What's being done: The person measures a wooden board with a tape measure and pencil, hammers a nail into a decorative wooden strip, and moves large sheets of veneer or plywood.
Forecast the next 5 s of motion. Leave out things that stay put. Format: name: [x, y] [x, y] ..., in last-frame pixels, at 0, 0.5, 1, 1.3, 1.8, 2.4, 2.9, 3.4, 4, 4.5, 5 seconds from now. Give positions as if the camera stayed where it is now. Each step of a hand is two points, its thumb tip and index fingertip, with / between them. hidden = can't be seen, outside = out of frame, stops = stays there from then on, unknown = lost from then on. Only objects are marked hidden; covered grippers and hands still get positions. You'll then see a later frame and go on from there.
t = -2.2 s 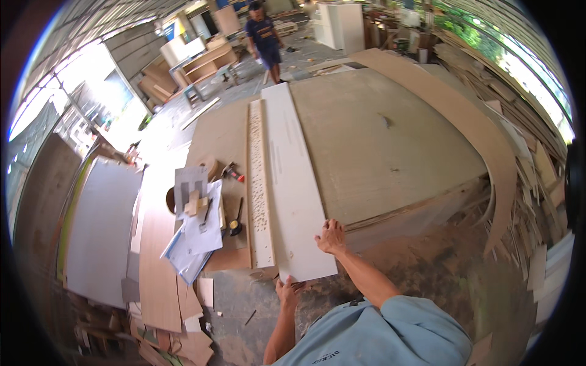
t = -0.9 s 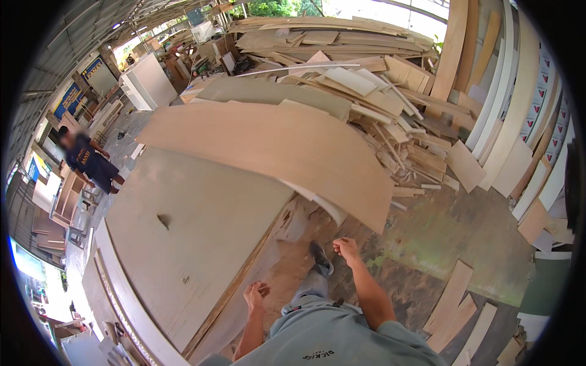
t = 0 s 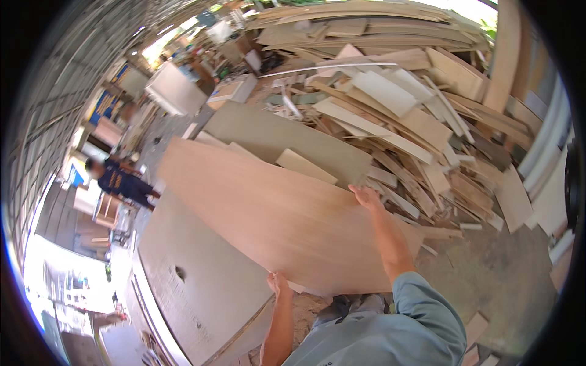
long wood-grain veneer sheet with grey back: [279, 220] [262, 210] [274, 206] [290, 203] [242, 235] [240, 264] [283, 254] [291, 235] [272, 231] [269, 219] [266, 211]
left hand: [281, 270]/[274, 271] [284, 270]/[275, 275] [284, 266]/[285, 269] [317, 258]/[327, 250] [389, 251]/[397, 239] [409, 292]/[428, 286] [275, 255]/[280, 255] [236, 216]/[250, 216] [268, 227]/[266, 215] [281, 211]/[282, 195] [280, 222]/[280, 199]
right hand: [349, 187]/[357, 189] [344, 188]/[347, 190] [360, 182]/[375, 185] [417, 153]/[430, 162] [465, 311]/[446, 307] [482, 300]/[481, 288] unknown

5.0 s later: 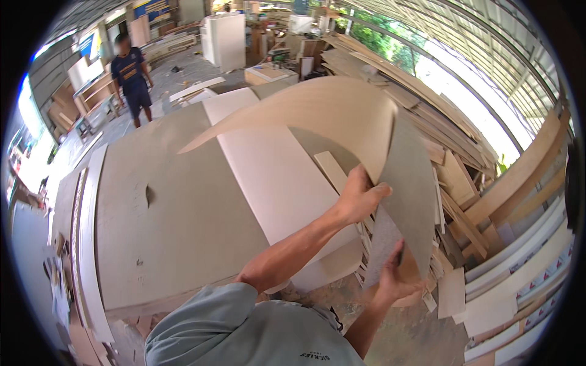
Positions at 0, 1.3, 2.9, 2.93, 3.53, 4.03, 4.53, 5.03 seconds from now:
long wood-grain veneer sheet with grey back: [394, 174] [211, 262] [206, 253] [202, 254] [179, 262] [219, 257] [172, 257] [215, 255]
left hand: [389, 188]/[391, 174] [159, 310]/[151, 304] [147, 283]/[139, 275] [138, 282]/[130, 275] [106, 284]/[97, 278] unknown
right hand: [431, 270]/[413, 246] [278, 272]/[275, 266] [277, 288]/[287, 290] [279, 287]/[287, 290] [281, 285]/[292, 290] [282, 277]/[291, 283] [269, 275]/[282, 277] [264, 273]/[278, 274]

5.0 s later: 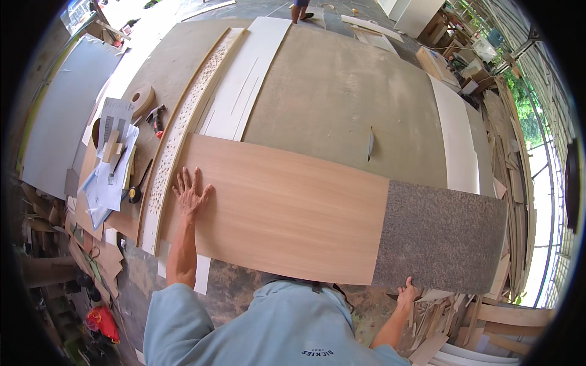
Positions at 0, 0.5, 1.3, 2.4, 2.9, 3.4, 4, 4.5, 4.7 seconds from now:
long wood-grain veneer sheet with grey back: [362, 227] [363, 214] [368, 204] [372, 207] [374, 200] [377, 188] [387, 182] [392, 174] [385, 153]
right hand: [409, 277]/[410, 280] [413, 265]/[413, 270] [418, 258]/[418, 264] [424, 255]/[424, 259] [424, 248]/[423, 253] [426, 237]/[426, 242] [429, 224]/[429, 229] [431, 215]/[430, 220] [430, 212]/[430, 218]

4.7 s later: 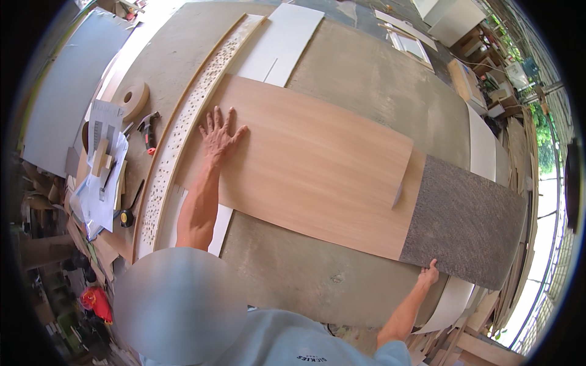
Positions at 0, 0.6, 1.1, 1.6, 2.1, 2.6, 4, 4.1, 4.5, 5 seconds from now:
long wood-grain veneer sheet with grey back: [407, 203] [411, 198] [425, 191] [454, 188] [470, 198] [454, 276] [451, 279] [451, 274] [458, 283] [450, 305]
short wood-grain veneer piece: hidden hidden hidden hidden [336, 100] [338, 82] [354, 83] stops
right hand: [435, 258]/[432, 262] [437, 250]/[436, 255] [440, 240]/[441, 243] [446, 228]/[447, 232] [449, 233]/[449, 237] [422, 305]/[420, 312] [424, 313]/[422, 313] [426, 312]/[424, 310] [429, 317]/[426, 308] [427, 333]/[423, 334]

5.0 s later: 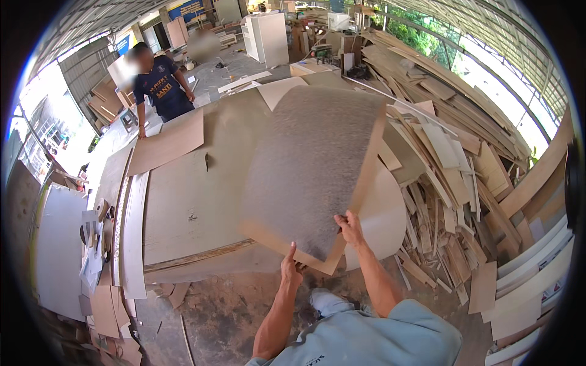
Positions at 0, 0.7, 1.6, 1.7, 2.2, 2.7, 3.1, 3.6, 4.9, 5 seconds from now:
long wood-grain veneer sheet with grey back: [316, 174] [316, 175] [317, 168] [313, 165] [321, 134] [337, 132] [343, 133] [350, 206] [369, 252] [367, 250]
left hand: [295, 245]/[298, 248] [323, 255]/[317, 259] [347, 236]/[345, 241] [347, 228]/[345, 235] [347, 203]/[341, 205] [366, 226]/[360, 223] [379, 253]/[372, 249] [381, 315]/[377, 311] [397, 329]/[383, 325] [395, 334]/[381, 333]
right hand: [335, 215]/[343, 222] [403, 189]/[401, 192] [377, 205]/[372, 205] [374, 205]/[371, 205] [370, 199]/[366, 193] [381, 208]/[375, 200] [382, 238]/[375, 229] [391, 281]/[387, 273] [403, 312]/[394, 313] [404, 310]/[398, 314]

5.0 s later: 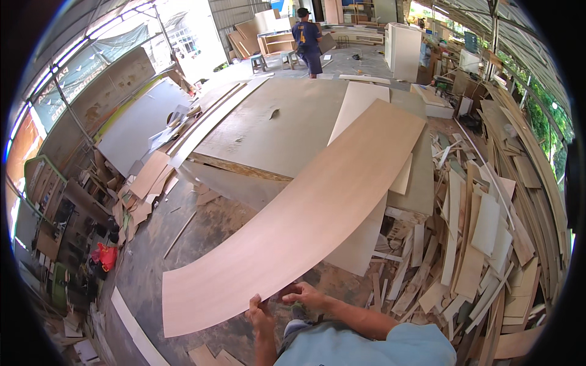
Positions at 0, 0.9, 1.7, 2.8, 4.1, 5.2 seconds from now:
long wood-grain veneer sheet with grey back: [302, 220] [219, 262] [149, 195] [108, 168] [120, 176] [154, 139]
left hand: [256, 297]/[253, 289] [176, 324]/[172, 314] [140, 271]/[141, 263] [110, 269]/[111, 265] [103, 225]/[105, 227] [136, 157]/[138, 158]
right hand: [286, 297]/[282, 296] [338, 238]/[331, 233] [204, 148]/[216, 131] [102, 166]/[101, 161] [128, 162]/[128, 162] [170, 152]/[170, 154]

